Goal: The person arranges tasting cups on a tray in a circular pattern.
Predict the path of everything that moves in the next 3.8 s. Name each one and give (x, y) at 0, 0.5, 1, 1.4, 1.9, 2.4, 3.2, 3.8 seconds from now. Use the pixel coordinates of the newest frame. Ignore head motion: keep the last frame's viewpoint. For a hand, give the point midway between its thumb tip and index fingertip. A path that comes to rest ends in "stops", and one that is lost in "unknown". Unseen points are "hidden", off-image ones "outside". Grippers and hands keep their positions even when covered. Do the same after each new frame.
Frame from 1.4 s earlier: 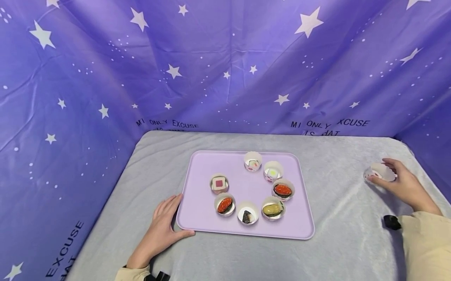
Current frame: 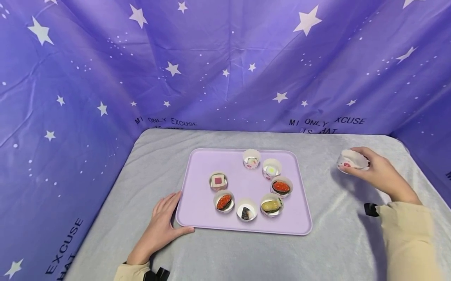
white paper tasting cup with red print: (352, 162) (334, 157) (319, 152) (303, 148) (279, 145) (251, 152) (231, 159) hidden
right hand: (351, 160) (332, 156) (315, 151) (299, 148) (276, 146) (249, 153) (230, 161) unknown

